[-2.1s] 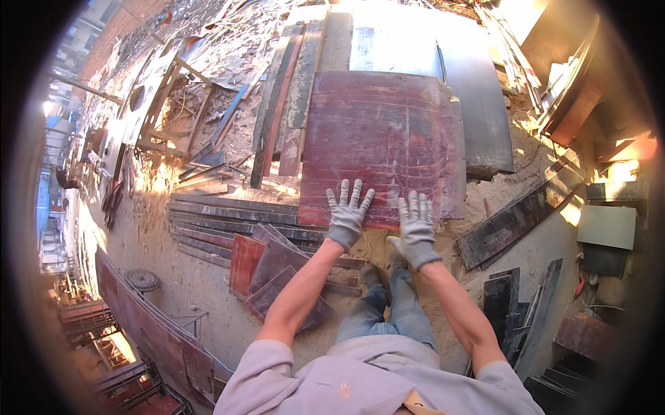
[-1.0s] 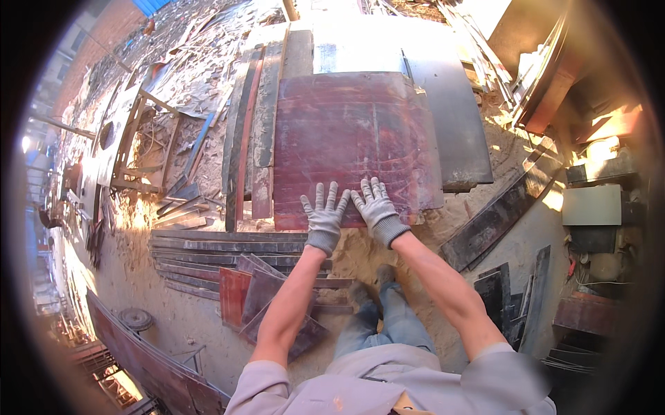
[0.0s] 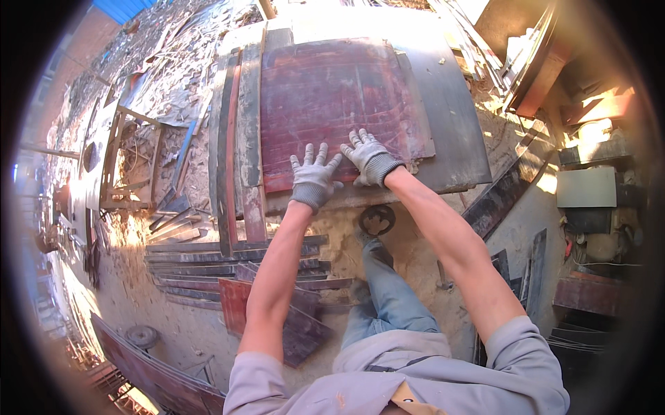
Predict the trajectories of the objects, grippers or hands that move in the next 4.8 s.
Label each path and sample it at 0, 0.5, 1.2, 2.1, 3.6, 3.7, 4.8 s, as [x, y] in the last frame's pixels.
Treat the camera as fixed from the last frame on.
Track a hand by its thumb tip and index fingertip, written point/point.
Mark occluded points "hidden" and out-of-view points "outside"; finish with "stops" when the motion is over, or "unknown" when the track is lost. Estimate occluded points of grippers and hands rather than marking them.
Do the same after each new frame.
square red plywood panel: [338, 107] [330, 69] [318, 18] [274, 69] [261, 317] stops
left hand: [340, 187]/[339, 154] [334, 135]/[332, 106] [323, 58]/[314, 43] [322, 134]/[327, 128] outside [399, 414]/[395, 413] outside
right hand: [359, 182]/[345, 144] [353, 130]/[338, 97] [340, 57]/[331, 42] [233, 125]/[235, 123] [374, 315]/[382, 319] [434, 281]/[442, 284] [388, 369]/[392, 365]

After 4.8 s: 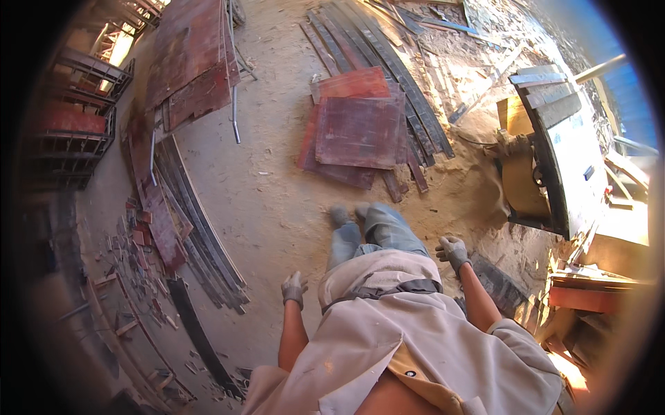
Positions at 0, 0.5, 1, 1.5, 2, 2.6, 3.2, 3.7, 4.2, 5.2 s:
narrow reddish plywood strip: [588, 172] [588, 172] [588, 172] [588, 172] [588, 172] [588, 172] [588, 172] [588, 172] [588, 172] [570, 212]
left hand: [298, 270]/[299, 272] [292, 263]/[293, 263] [269, 238]/[274, 245] [283, 203]/[286, 208] [256, 197]/[259, 201] [394, 163]/[398, 168] [439, 185]/[444, 186] [460, 215]/[463, 215] [481, 220]/[483, 221] [575, 203]/[572, 189]
right hand: [441, 237]/[439, 241] [420, 210]/[421, 217] [425, 236]/[420, 248] [431, 227]/[433, 230] [411, 234]/[409, 236] [485, 279]/[483, 281] [571, 223]/[572, 224] [579, 183]/[583, 185] [584, 183]/[590, 184] [559, 244]/[561, 243]

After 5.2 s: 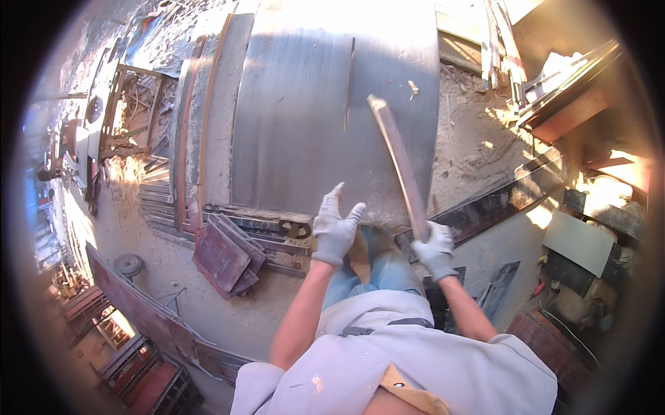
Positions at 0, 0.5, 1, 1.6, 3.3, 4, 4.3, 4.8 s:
narrow reddish plywood strip: [400, 166] [370, 132] [377, 114] [391, 159] [300, 294] hidden hidden hidden
left hand: [358, 207]/[339, 186] [317, 145]/[307, 116] [324, 117]/[326, 101] [271, 67]/[264, 66] [303, 285]/[313, 286] [356, 400]/[357, 393] [324, 386]/[323, 384] [259, 385]/[259, 384]
right hand: [418, 238]/[428, 220] [423, 154]/[430, 127] [427, 131]/[427, 111] [427, 170]/[429, 150] [331, 257]/[331, 253] [304, 294]/[308, 286] [252, 330]/[255, 322] [234, 334]/[235, 331]

